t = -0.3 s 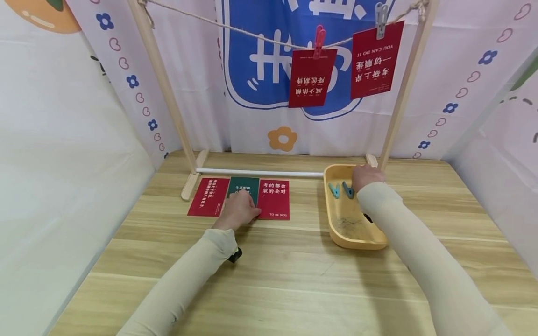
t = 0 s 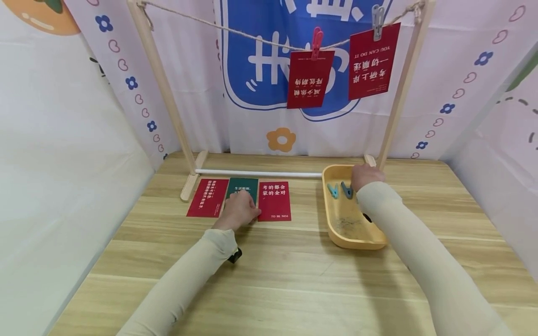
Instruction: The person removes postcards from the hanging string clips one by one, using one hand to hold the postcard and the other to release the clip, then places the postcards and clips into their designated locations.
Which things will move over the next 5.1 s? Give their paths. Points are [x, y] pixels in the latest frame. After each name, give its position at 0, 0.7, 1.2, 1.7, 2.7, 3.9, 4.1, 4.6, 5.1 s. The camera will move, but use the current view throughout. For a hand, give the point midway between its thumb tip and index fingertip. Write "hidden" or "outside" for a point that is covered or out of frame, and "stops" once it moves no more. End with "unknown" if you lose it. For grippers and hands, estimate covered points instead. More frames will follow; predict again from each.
left hand: [252, 215] [256, 211] [256, 201] [255, 180] [250, 144] [267, 121] [269, 118] [272, 111] [277, 109]
right hand: [351, 184] [350, 177] [353, 176] [342, 151] [328, 110] [324, 67] [322, 63] [320, 49] [312, 50]

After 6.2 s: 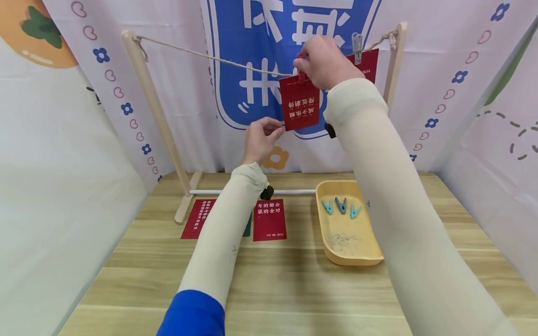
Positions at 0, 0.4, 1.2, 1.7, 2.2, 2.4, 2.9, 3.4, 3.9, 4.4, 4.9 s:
red postcard reading 减少依赖 降低期待: [300, 104] [298, 105] [296, 106] [295, 105] [293, 106] [293, 106] [290, 105] [288, 108] [284, 113] [277, 120] [275, 129]
red clothespin: [302, 71] [302, 73] [301, 74] [301, 72] [301, 68] [300, 68] [297, 64] [298, 72] [302, 85] [304, 98] [307, 116]
left hand: [276, 127] [277, 128] [277, 127] [276, 127] [274, 128] [274, 128] [271, 129] [269, 130] [264, 134] [259, 140] [257, 147]
right hand: [289, 62] [291, 60] [291, 60] [290, 56] [291, 51] [292, 48] [289, 47] [291, 57] [291, 71] [293, 85] [295, 107]

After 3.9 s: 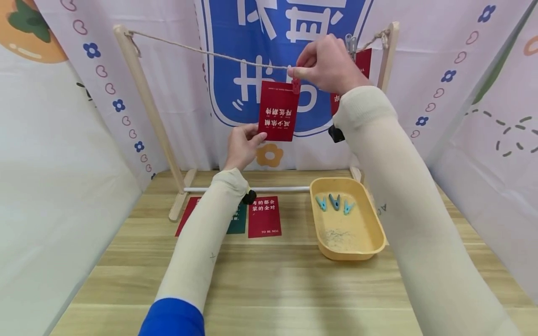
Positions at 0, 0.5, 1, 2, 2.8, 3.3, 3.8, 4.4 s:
red postcard reading 减少依赖 降低期待: [278, 111] [272, 117] [270, 126] [274, 133] [274, 137] [271, 144] [270, 153] [260, 169]
red clothespin: [296, 83] [299, 96] [301, 114] [311, 133] [317, 145] [318, 155] [322, 165] [324, 180]
left hand: [259, 132] [253, 137] [251, 144] [254, 152] [255, 155] [252, 161] [250, 171] [241, 186]
right hand: [285, 69] [288, 83] [289, 105] [299, 124] [306, 136] [305, 148] [309, 158] [312, 173]

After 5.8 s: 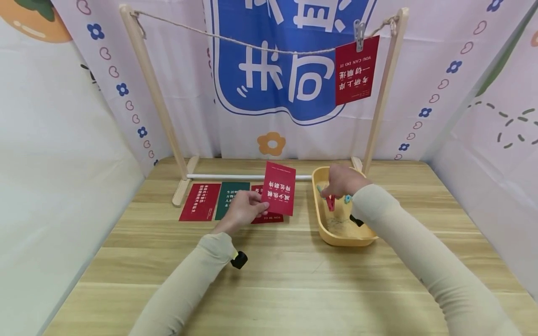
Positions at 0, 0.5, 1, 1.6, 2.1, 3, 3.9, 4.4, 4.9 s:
red postcard reading 减少依赖 降低期待: [278, 189] [285, 193] [289, 196] [294, 199] [297, 201] [300, 202] stops
red clothespin: [330, 203] [329, 206] [329, 208] [327, 211] stops
left hand: [261, 202] [268, 207] [272, 209] [279, 211] [282, 211] [283, 213] [282, 210] [281, 215] [277, 199]

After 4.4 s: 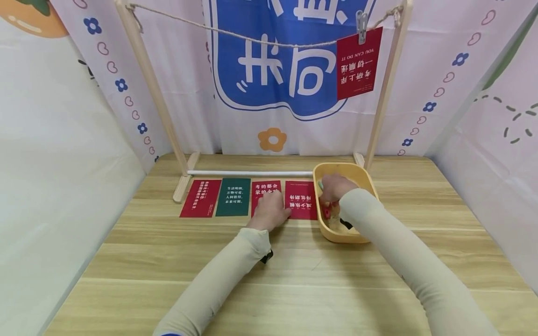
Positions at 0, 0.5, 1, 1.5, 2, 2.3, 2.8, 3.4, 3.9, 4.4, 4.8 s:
left hand: [281, 212] [277, 196] [280, 188] [284, 183] [287, 175] [288, 169] [290, 155] [297, 143] [299, 133] [309, 122] [315, 117]
right hand: [319, 201] [317, 197] [321, 189] [318, 167] [329, 150] [335, 140] [343, 120] [350, 97] [347, 79] [354, 59] [350, 47]

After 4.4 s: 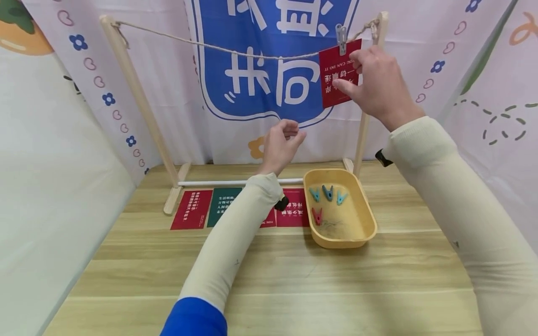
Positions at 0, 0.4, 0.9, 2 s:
left hand: [296, 130] [301, 124] [306, 122] [320, 105]
right hand: [334, 69] [330, 58] [332, 40] [326, 34]

